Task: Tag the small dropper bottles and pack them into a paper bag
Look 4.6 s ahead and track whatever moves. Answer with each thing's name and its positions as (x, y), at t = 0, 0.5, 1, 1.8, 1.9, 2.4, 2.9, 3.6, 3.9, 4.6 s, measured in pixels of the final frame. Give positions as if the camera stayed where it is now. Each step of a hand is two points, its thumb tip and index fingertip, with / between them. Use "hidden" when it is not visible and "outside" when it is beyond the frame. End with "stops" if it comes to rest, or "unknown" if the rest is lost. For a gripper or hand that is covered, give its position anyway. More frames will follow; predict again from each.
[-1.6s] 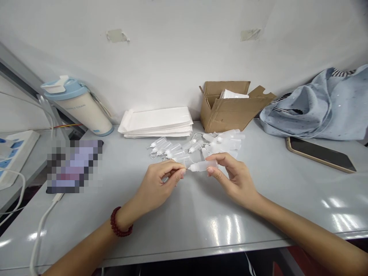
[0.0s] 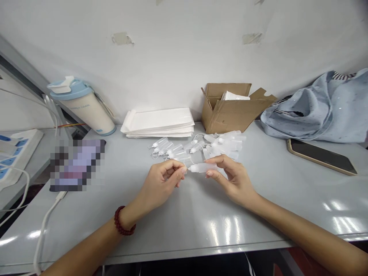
small translucent dropper bottle: (203, 168) (191, 157) (178, 162) (182, 167) stops
small translucent dropper bottle: hidden hidden hidden (206, 154) (206, 155) (204, 161) (204, 162) (202, 166) (202, 167) (200, 169)
left hand: (186, 169)/(185, 176) (176, 159)/(176, 165) (168, 153)/(166, 162) (173, 159)/(162, 173) (175, 159)/(168, 172) (184, 166)/(181, 179) (185, 166)/(183, 179) (186, 169)/(183, 182) stops
right hand: (207, 171)/(205, 165) (204, 166)/(204, 154) (205, 164)/(202, 157) (216, 155)/(208, 151) (216, 156)/(208, 152) (216, 160)/(207, 155) (215, 162)/(207, 157) (214, 167)/(204, 162) (212, 169)/(203, 164) (210, 172)/(200, 167)

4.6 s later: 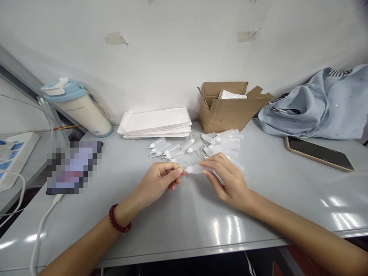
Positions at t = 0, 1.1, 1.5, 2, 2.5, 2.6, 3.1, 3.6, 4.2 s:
small translucent dropper bottle: (197, 169) (197, 168) (197, 169) (177, 149) (172, 150) stops
left hand: (184, 169)/(179, 183) (184, 169)/(182, 180) (183, 170)/(182, 180) (163, 150)/(164, 160) (162, 147)/(161, 158) (162, 147)/(163, 159) (165, 149)/(165, 160) (166, 149)/(166, 161) (176, 159)/(176, 166)
right hand: (207, 171)/(197, 167) (207, 170)/(199, 166) (206, 170)/(199, 166) (204, 164)/(200, 154) (193, 164)/(194, 156) (193, 163)/(195, 157) (196, 161)/(194, 158) (198, 162)/(193, 158) (203, 162)/(196, 163)

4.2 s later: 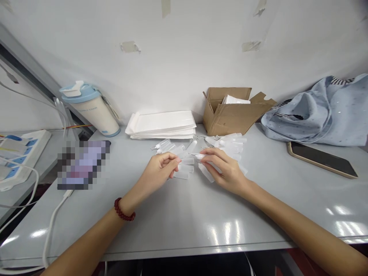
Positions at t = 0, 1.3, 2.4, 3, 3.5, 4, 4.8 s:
small translucent dropper bottle: (206, 157) (211, 164) (210, 171) (209, 173) (208, 177) (207, 178) (208, 175)
left hand: (181, 159)/(181, 166) (188, 168)/(190, 171) (191, 170)/(191, 179) (191, 172)/(191, 180) (193, 176)/(192, 184) (194, 177)/(192, 186) (193, 174)/(191, 184)
right hand: (207, 163)/(200, 163) (209, 168)/(204, 161) (209, 175)/(203, 170) (208, 175)/(202, 171) (208, 181)/(200, 177) (206, 183)/(199, 180) (207, 179)/(200, 175)

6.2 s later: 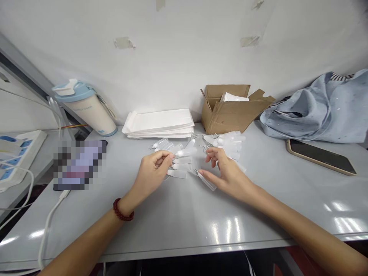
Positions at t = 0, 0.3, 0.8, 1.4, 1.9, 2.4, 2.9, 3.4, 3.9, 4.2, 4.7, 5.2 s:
small translucent dropper bottle: (208, 182) (207, 179) (208, 171) (208, 171) (207, 174) (208, 174) (207, 174) (207, 173) (206, 174) (206, 176) (205, 176) (201, 168)
left hand: (173, 156)/(174, 163) (168, 154)/(165, 154) (175, 158)/(173, 160) (183, 170)/(185, 172) (189, 171)/(189, 178) (190, 171)/(189, 178) (190, 171)/(189, 179) (190, 172)/(190, 180) (190, 173)/(188, 179) (190, 174)/(188, 182) (190, 175)/(191, 180) (187, 171)/(186, 178)
right hand: (202, 171)/(205, 154) (200, 181)/(204, 170) (205, 171)/(204, 170) (207, 168)/(204, 171) (206, 169)/(204, 174) (207, 171)/(204, 175) (206, 170)/(203, 173) (205, 171)/(203, 174) (203, 172)/(199, 174) (202, 174)/(198, 177) (202, 171)/(198, 175) (205, 166)/(199, 169)

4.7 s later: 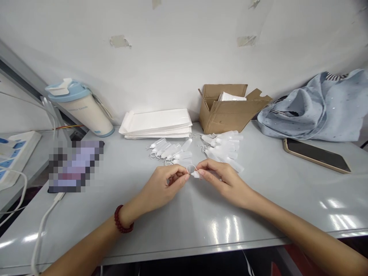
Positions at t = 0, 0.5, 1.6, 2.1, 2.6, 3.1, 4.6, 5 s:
small translucent dropper bottle: (203, 176) (199, 168) (198, 169) (197, 171) (199, 170) (183, 156) stops
small translucent dropper bottle: hidden hidden hidden hidden hidden (216, 153) (206, 166) (205, 171)
left hand: (188, 175)/(189, 180) (185, 171)/(184, 178) (180, 160)/(185, 178) (185, 171)/(184, 182) (186, 171)/(185, 181) (174, 157)/(171, 167) (183, 170)/(187, 171) (186, 170)/(188, 176)
right hand: (200, 171)/(196, 175) (203, 166)/(197, 169) (204, 166)/(196, 169) (202, 169)/(196, 172) (203, 172)/(196, 168) (214, 154)/(215, 149) (209, 163)/(202, 167) (208, 165)/(200, 172)

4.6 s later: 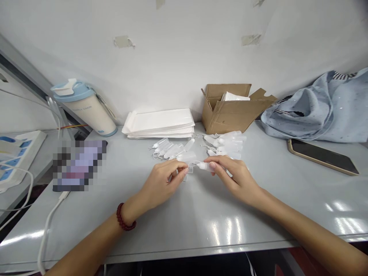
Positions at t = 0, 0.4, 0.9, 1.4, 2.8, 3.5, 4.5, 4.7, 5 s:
small translucent dropper bottle: (209, 166) (208, 171) (207, 172) (208, 172) (206, 179) (205, 168) (204, 169) (204, 169) (205, 167)
left hand: (186, 170)/(189, 172) (189, 170)/(191, 177) (189, 171)/(191, 179) (189, 171)/(192, 179) (193, 177)/(194, 186) (188, 169)/(188, 178) (188, 172)/(189, 178) (188, 172)/(189, 177) (189, 172)/(190, 174)
right hand: (212, 164)/(205, 167) (211, 165)/(203, 172) (211, 167)/(203, 172) (212, 166)/(205, 174) (207, 173)/(201, 177) (206, 171)/(203, 170) (205, 173)/(200, 169) (206, 172)/(200, 167) (207, 171)/(201, 165)

